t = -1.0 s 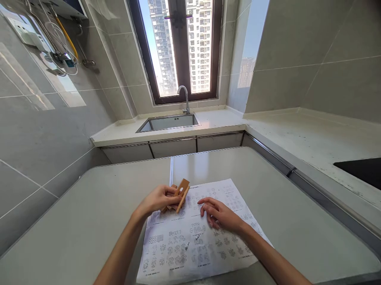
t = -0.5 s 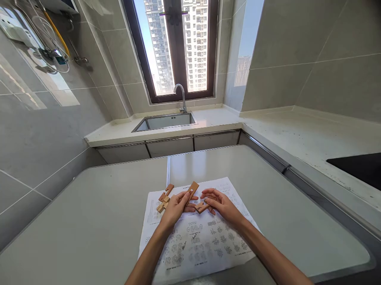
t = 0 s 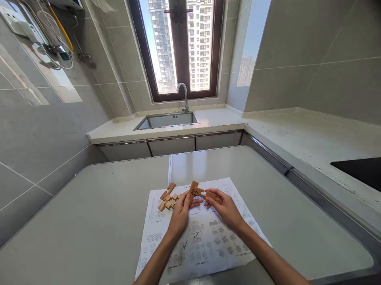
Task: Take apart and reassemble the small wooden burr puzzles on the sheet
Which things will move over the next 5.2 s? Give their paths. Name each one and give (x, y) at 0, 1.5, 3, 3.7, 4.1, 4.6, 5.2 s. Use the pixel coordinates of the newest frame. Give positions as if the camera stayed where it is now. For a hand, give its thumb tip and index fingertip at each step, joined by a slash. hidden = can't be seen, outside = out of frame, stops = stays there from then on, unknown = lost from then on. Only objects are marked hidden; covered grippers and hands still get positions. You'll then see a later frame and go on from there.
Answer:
dark wooden slotted puzzle piece: (193, 189) (200, 195) (203, 198) (204, 195) (202, 196) (197, 204) hidden
dark wooden notched puzzle bar: (202, 194) (199, 199) (200, 198) (202, 192) (201, 193) (195, 201) (189, 215)
dark wooden slotted puzzle piece: (168, 191) (168, 191) (168, 191) (169, 189) (169, 188) (185, 182) (195, 211)
left hand: (191, 193)/(196, 190) (194, 204)/(200, 191) (199, 208)/(203, 199) (170, 189)/(163, 197) (170, 191)/(164, 196) (182, 180)/(181, 178) (202, 195)/(198, 205)
right hand: (206, 197)/(205, 192) (202, 204)/(202, 214) (200, 205)/(204, 217) (203, 200)/(203, 209) (202, 200)/(202, 211) (198, 210)/(203, 222) (200, 222)/(205, 228)

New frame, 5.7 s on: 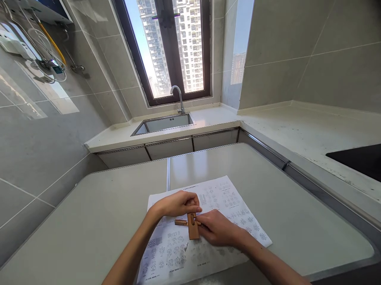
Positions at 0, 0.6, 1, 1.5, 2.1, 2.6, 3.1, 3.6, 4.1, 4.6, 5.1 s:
dark wooden slotted puzzle piece: hidden hidden hidden hidden (196, 211) (198, 205) (198, 202) (194, 200) (215, 181) (228, 177) (228, 180)
dark wooden notched puzzle bar: (186, 223) (186, 222) (187, 222) (188, 222) (192, 210) (193, 205) (193, 201) (191, 200) (215, 182) (225, 178) (226, 180)
dark wooden slotted puzzle piece: (192, 222) (187, 222) (188, 222) (191, 224) (196, 209) (198, 203) (198, 200) (194, 200) (216, 181) (227, 177) (228, 181)
left hand: (202, 210)/(195, 213) (201, 212)/(196, 208) (199, 207)/(195, 207) (202, 209)/(197, 211) (197, 216)/(198, 193) (201, 212)/(195, 189) (197, 211)/(192, 190) (192, 206)/(189, 188) (179, 193)/(179, 188) (160, 193)/(162, 193) (166, 201)/(170, 202)
right hand: (198, 227)/(202, 233) (197, 228)/(204, 233) (197, 228)/(204, 234) (197, 228)/(203, 234) (199, 217)/(208, 226) (199, 213)/(208, 225) (200, 208)/(207, 221) (201, 205)/(201, 215) (218, 184)/(217, 191) (227, 180)/(226, 184) (219, 185)/(223, 189)

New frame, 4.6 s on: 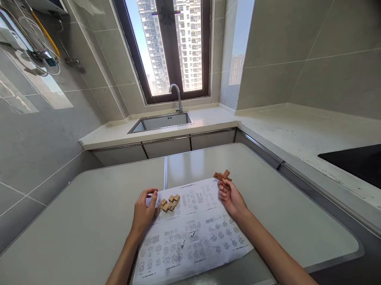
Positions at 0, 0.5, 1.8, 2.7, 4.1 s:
light wooden burr puzzle: (170, 203) (171, 205) (191, 207) (189, 211) (189, 211)
left hand: (157, 192)/(158, 192) (163, 200)/(167, 201) (187, 227)/(185, 204) (194, 227)/(187, 204) (194, 228)/(187, 209)
right hand: (223, 179)/(223, 184) (216, 184)/(219, 188) (199, 212)/(197, 195) (194, 213)/(193, 209) (193, 211)/(194, 209)

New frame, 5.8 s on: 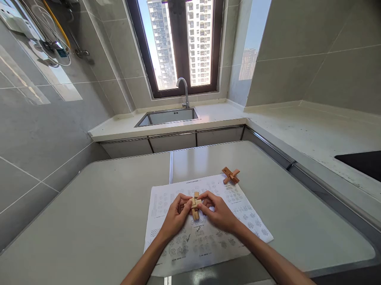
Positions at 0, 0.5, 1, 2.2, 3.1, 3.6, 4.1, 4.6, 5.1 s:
light wooden burr puzzle: (195, 205) (197, 207) (197, 208) (196, 205) (185, 196) (192, 203) (196, 208) stops
left hand: (192, 201)/(192, 202) (195, 205)/(194, 207) (195, 205)/(194, 208) (201, 215)/(197, 202) (192, 204)/(183, 187) (197, 214)/(192, 195) (201, 225)/(198, 201) (201, 222)/(195, 200) (201, 220)/(195, 198)
right hand: (198, 204)/(198, 202) (198, 204)/(202, 207) (198, 204)/(201, 208) (200, 198)/(204, 204) (197, 209)/(197, 195) (200, 208)/(202, 200) (201, 215)/(203, 204) (200, 206)/(197, 201) (201, 204)/(200, 207)

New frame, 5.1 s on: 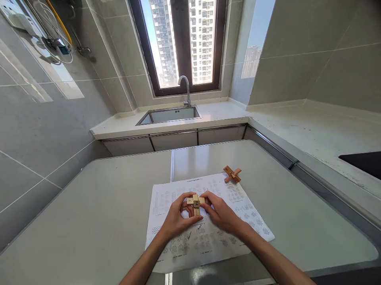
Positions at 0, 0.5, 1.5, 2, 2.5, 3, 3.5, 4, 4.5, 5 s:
light wooden burr puzzle: (196, 203) (194, 201) (221, 177) stops
left hand: (202, 218)/(196, 196) (198, 213)/(195, 191) (194, 215)/(199, 217) stops
right hand: (202, 202)/(201, 205) (201, 197)/(202, 205) (199, 203)/(201, 209) (201, 206)/(201, 212) stops

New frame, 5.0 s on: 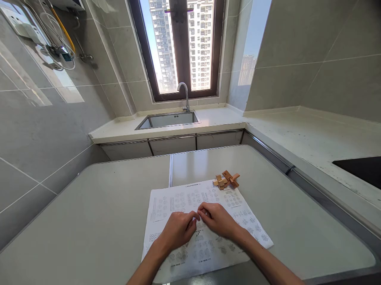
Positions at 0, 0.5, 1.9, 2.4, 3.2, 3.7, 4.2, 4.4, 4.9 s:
dark wooden slotted puzzle piece: (233, 178) (233, 178) (202, 197) (194, 218) (193, 209) (196, 209) (196, 214) (196, 211) (194, 209)
dark wooden notched puzzle bar: (230, 179) (230, 179) (201, 194) (194, 213) (191, 207) (189, 212) (188, 216) (187, 217) (191, 205)
dark wooden slotted puzzle piece: (232, 179) (232, 179) (203, 197) (196, 216) (193, 209) (196, 209) (197, 213) (195, 209) (166, 191)
left hand: (192, 221)/(199, 222) (192, 221)/(199, 222) (192, 209)/(193, 201) (190, 239)/(202, 204) (196, 221)/(194, 196) (200, 227)/(190, 191) (198, 230)/(180, 189) (195, 223)/(182, 190) (171, 193)/(155, 187)
right hand: (201, 212)/(200, 219) (203, 198)/(204, 205) (204, 202)/(202, 211) (200, 223)/(207, 237) (198, 215)/(203, 225) (198, 222)/(204, 228) (196, 229)/(204, 233) (194, 229)/(201, 236) (197, 216)/(204, 226)

